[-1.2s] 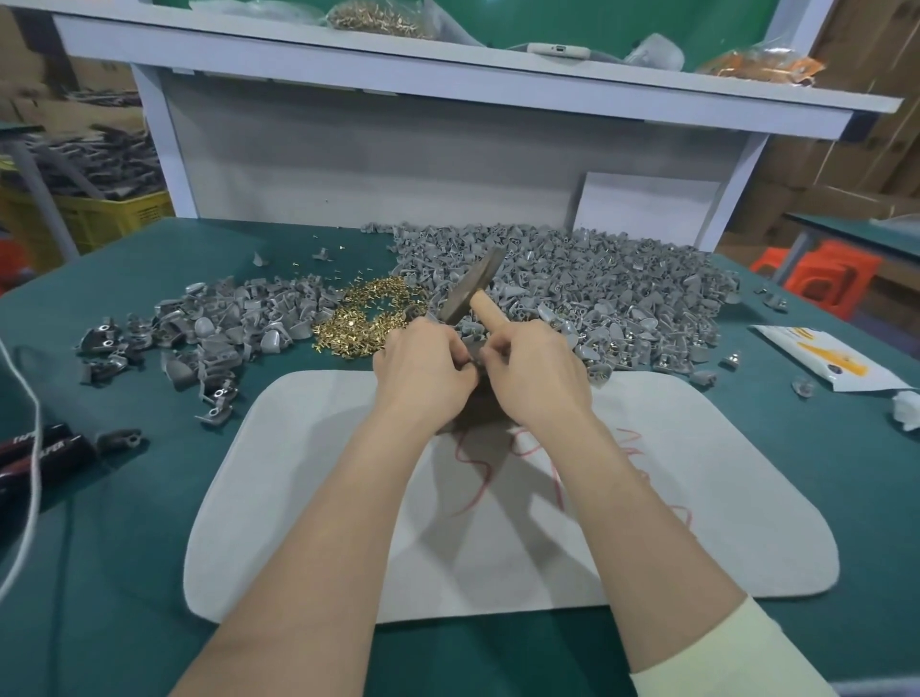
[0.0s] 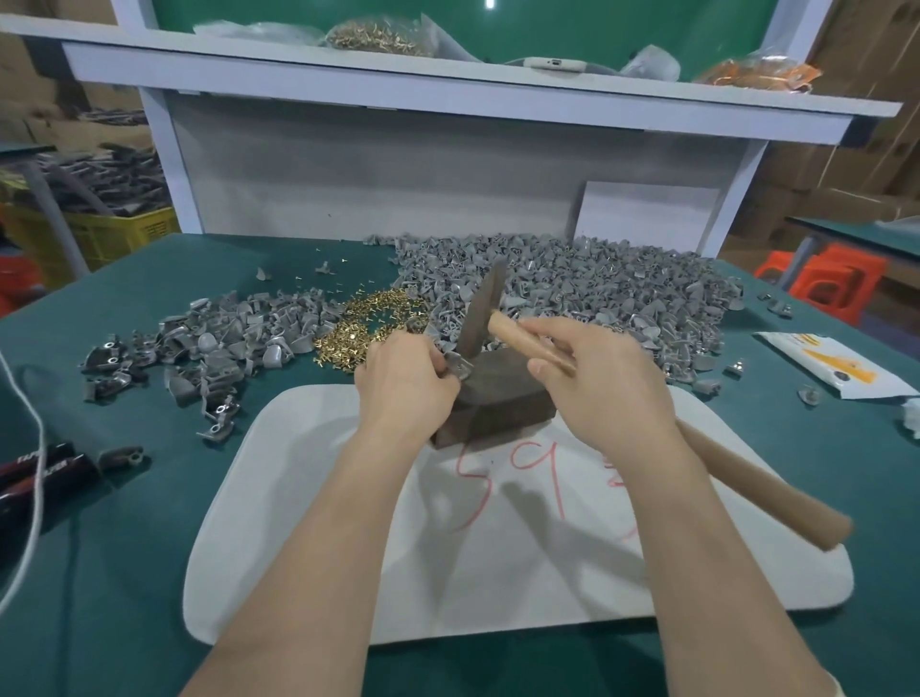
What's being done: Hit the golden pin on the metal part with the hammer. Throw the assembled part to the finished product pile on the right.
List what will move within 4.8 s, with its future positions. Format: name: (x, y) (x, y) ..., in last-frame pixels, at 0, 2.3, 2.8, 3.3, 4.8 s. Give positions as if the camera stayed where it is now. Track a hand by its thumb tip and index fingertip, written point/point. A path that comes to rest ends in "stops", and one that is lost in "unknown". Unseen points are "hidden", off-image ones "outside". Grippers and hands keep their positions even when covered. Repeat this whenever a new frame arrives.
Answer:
wooden-handled hammer: (506, 329) (544, 363) stops
left hand: (445, 367)/(448, 369) (341, 266)/(331, 241) (344, 278)/(337, 252) (340, 289)/(328, 273) (359, 288)/(349, 277)

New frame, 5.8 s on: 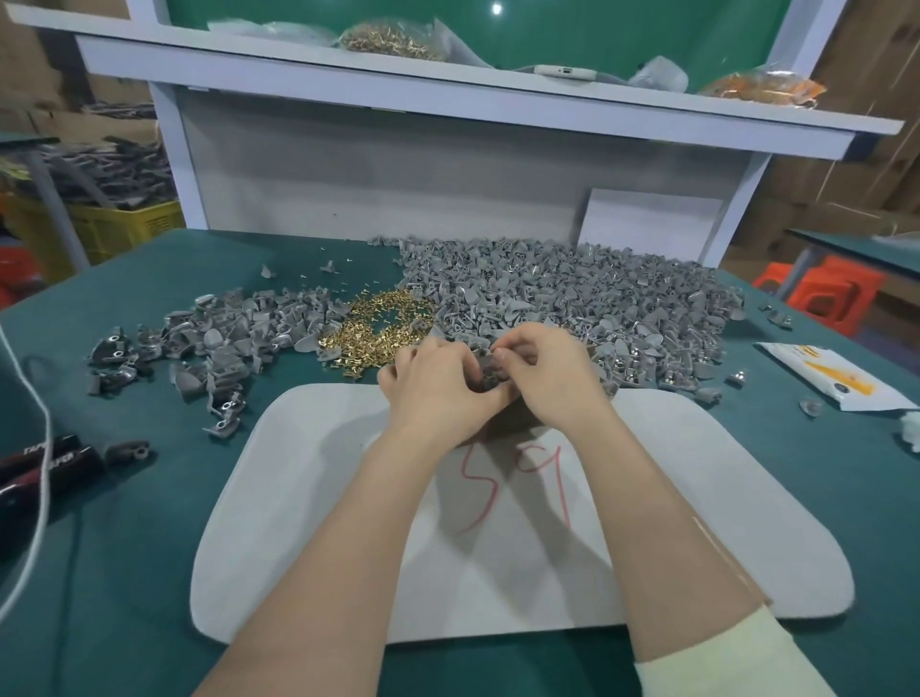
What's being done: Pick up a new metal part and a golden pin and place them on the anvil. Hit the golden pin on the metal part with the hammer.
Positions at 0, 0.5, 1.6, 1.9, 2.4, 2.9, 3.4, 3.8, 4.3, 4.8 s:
wooden-handled hammer: (610, 409) (610, 409) (610, 409) (610, 409) (610, 409) (610, 409) (610, 409) (590, 392) (574, 377) (544, 316)
small gray metal part: (490, 369) (493, 368) (479, 353) (479, 369) (478, 370) (478, 371) (476, 372) (479, 375) (476, 375) (465, 368)
tiny golden pin: (490, 352) (500, 348) (489, 349) (484, 365) (484, 367) (483, 368) (481, 371) (479, 374) (476, 373) (465, 367)
left hand: (516, 378)/(480, 387) (480, 370)/(482, 365) (487, 360)/(472, 348) (477, 375)/(475, 376) (476, 373)/(476, 374) (478, 369)/(473, 376) (469, 374)/(468, 380) (467, 370)/(463, 388) (464, 370)/(464, 382) (454, 366)/(452, 366)
right hand: (499, 352)/(493, 353) (507, 344)/(502, 348) (493, 338)/(489, 346) (483, 359)/(481, 365) (485, 365)/(481, 372) (486, 364)/(483, 373) (483, 359)/(485, 366) (530, 347)/(504, 345) (566, 398)/(578, 405) (555, 340)/(543, 298)

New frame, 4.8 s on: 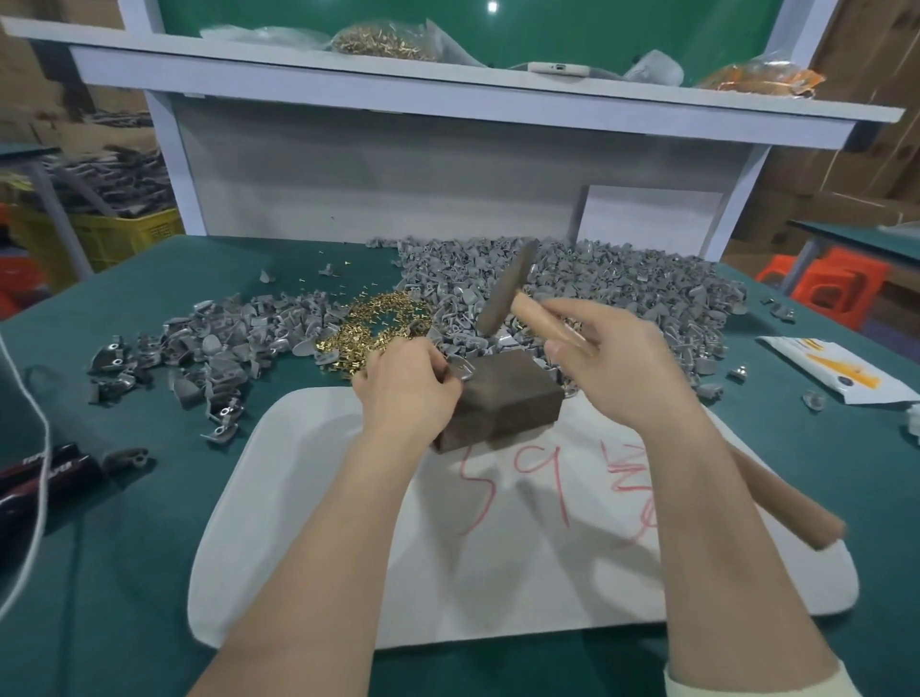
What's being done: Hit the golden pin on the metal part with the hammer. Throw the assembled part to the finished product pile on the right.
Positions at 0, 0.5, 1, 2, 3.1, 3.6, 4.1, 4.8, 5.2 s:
wooden-handled hammer: (535, 316) (530, 283) (534, 278) (512, 305) hidden (562, 367) stops
small gray metal part: (461, 369) (464, 366) (464, 368) (459, 365) (509, 292) hidden hidden hidden hidden
small gray metal part: hidden hidden hidden hidden hidden hidden (391, 291) (336, 292) (350, 290)
left hand: (451, 367)/(448, 368) (449, 365)/(451, 382) (448, 367)/(446, 389) (443, 364)/(443, 376) (436, 325)/(432, 309) (344, 299)/(337, 271) (381, 300)/(395, 302) (328, 303)/(319, 303) (342, 297)/(332, 296)
right hand: (551, 339)/(538, 298) (545, 312)/(541, 258) (546, 307)/(545, 250) (528, 331)/(517, 280) (491, 300)/(493, 275) unknown

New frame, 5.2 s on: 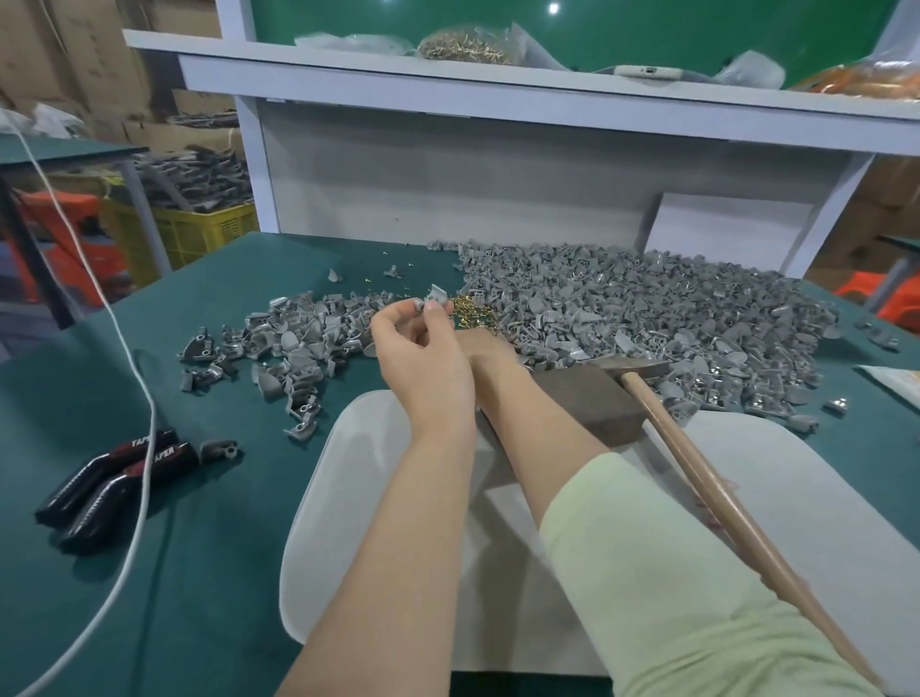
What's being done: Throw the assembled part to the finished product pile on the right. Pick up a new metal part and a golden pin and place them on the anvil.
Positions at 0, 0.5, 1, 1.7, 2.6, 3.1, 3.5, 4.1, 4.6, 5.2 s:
small gray metal part: (436, 296) (515, 317) (575, 350) (560, 361) (560, 386) (554, 392) (553, 390) (544, 382) (552, 385) (560, 386)
tiny golden pin: hidden hidden (580, 346) (584, 354) (582, 358) (554, 380) (558, 381) hidden hidden (563, 377)
left hand: (426, 303)/(419, 301) (509, 317)/(504, 318) (569, 346)/(567, 348) (560, 357)/(554, 359) (546, 372)/(547, 370) (547, 383)/(547, 381) (545, 378)/(547, 378) (542, 379)/(548, 378) (540, 381)/(544, 378) (547, 380)/(550, 383)
right hand: (437, 356)/(440, 368) (560, 288)/(531, 288) (586, 347)/(574, 345) (595, 351)/(594, 343) (591, 354)/(578, 352) (551, 375)/(553, 381) (558, 378)/(555, 387) (563, 370)/(556, 372) (561, 375)/(553, 381) (577, 368)/(558, 372)

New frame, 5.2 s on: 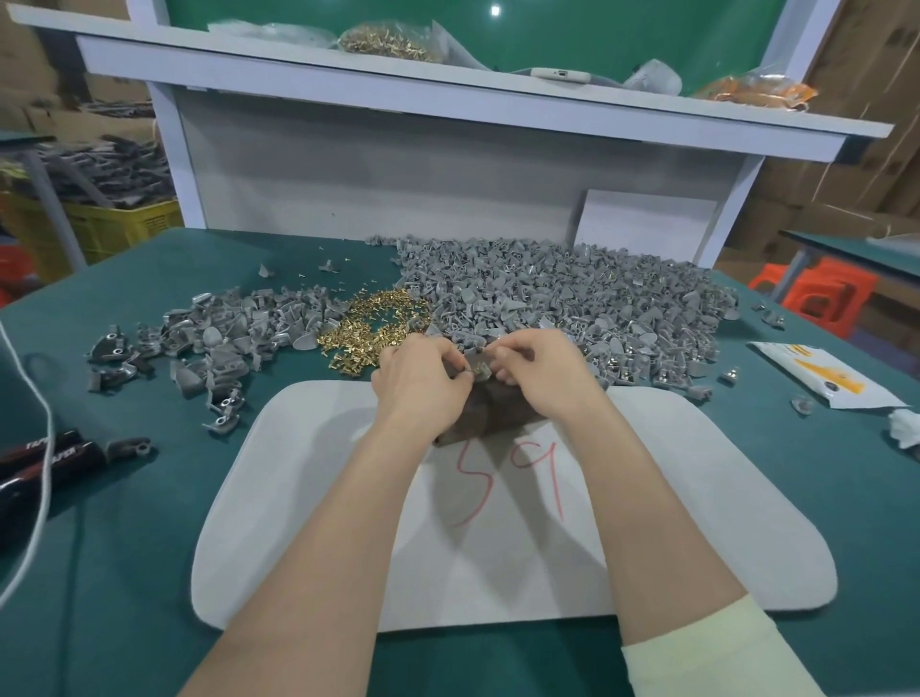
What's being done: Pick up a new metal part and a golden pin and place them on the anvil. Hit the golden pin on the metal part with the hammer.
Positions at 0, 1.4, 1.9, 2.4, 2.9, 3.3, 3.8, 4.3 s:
wooden-handled hammer: hidden hidden (572, 318) (493, 334) (501, 311) (504, 295) (535, 303) (559, 372)
small gray metal part: (480, 369) (479, 372) (459, 366) (446, 365) (446, 366) (447, 363) (445, 365) (469, 364)
tiny golden pin: (483, 361) (479, 371) (459, 365) (453, 365) (447, 364) (447, 362) (458, 362) (469, 363)
left hand: (468, 365)/(471, 367) (465, 368)/(468, 372) (448, 364)/(454, 372) (439, 364)/(442, 367) (444, 362)/(444, 369) (443, 362)/(444, 374) (439, 366)/(445, 376) (455, 358)/(462, 363)
right hand: (496, 352)/(478, 357) (508, 345)/(497, 337) (573, 346)/(580, 340) (516, 352)/(501, 316) (525, 331)/(510, 288) (525, 321)/(513, 276) (547, 325)/(543, 290) (557, 363)/(564, 382)

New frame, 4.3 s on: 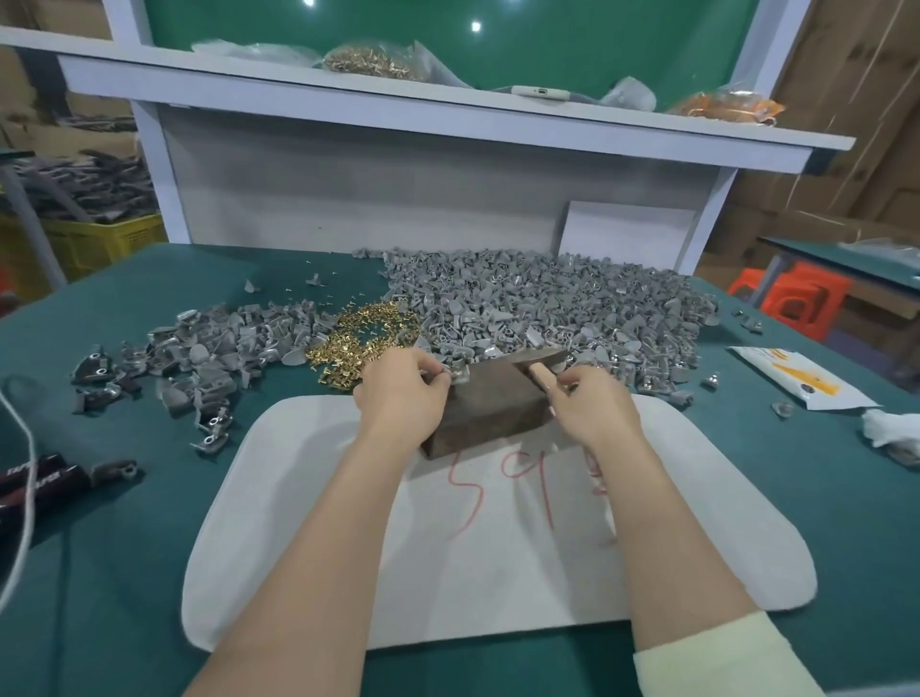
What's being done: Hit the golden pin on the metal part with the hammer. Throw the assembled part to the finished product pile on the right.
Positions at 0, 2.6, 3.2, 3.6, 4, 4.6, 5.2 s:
small gray metal part: hidden hidden (333, 321) (300, 318) (307, 318) (416, 319) (477, 370)
tiny golden pin: hidden hidden hidden hidden hidden (416, 303) (482, 350)
left hand: (444, 368)/(451, 373) (284, 344)/(266, 332) (331, 328)/(327, 332) (290, 328)/(296, 316) (295, 327)/(297, 328) (394, 313)/(397, 314) (459, 358)/(473, 355)
right hand: (544, 370)/(552, 388) (308, 337)/(300, 336) (331, 327)/(335, 336) (362, 381)/(359, 383) (323, 350)/(325, 370) (424, 315)/(411, 308) (490, 356)/(488, 333)

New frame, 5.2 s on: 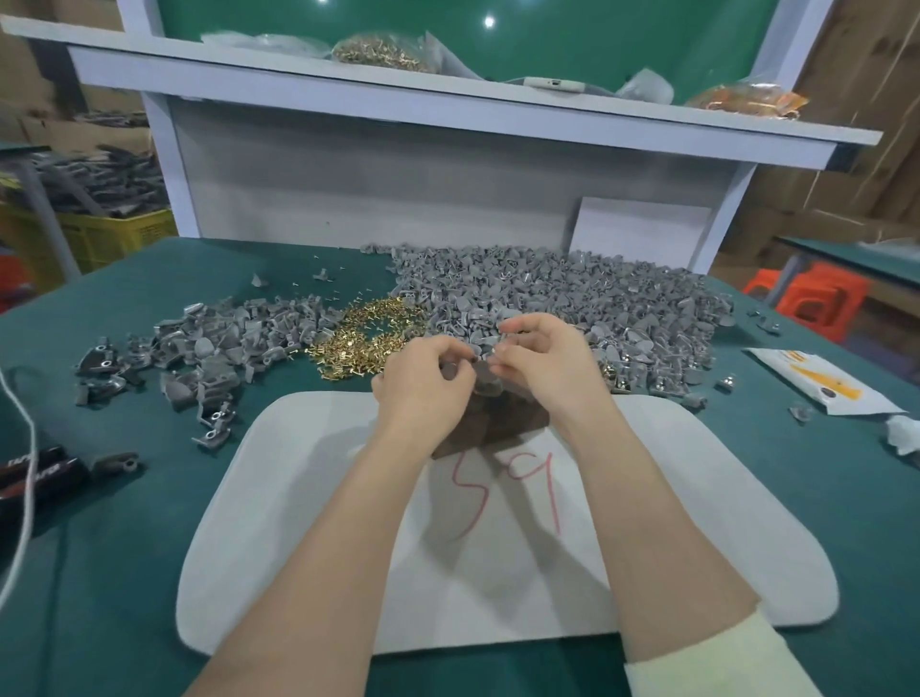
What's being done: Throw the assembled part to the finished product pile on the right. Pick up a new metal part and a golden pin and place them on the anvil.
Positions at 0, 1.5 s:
tiny golden pin: (492, 349) (490, 373)
left hand: (467, 358)/(482, 354) (477, 380)/(479, 379)
right hand: (499, 355)/(498, 332) (490, 373)/(489, 379)

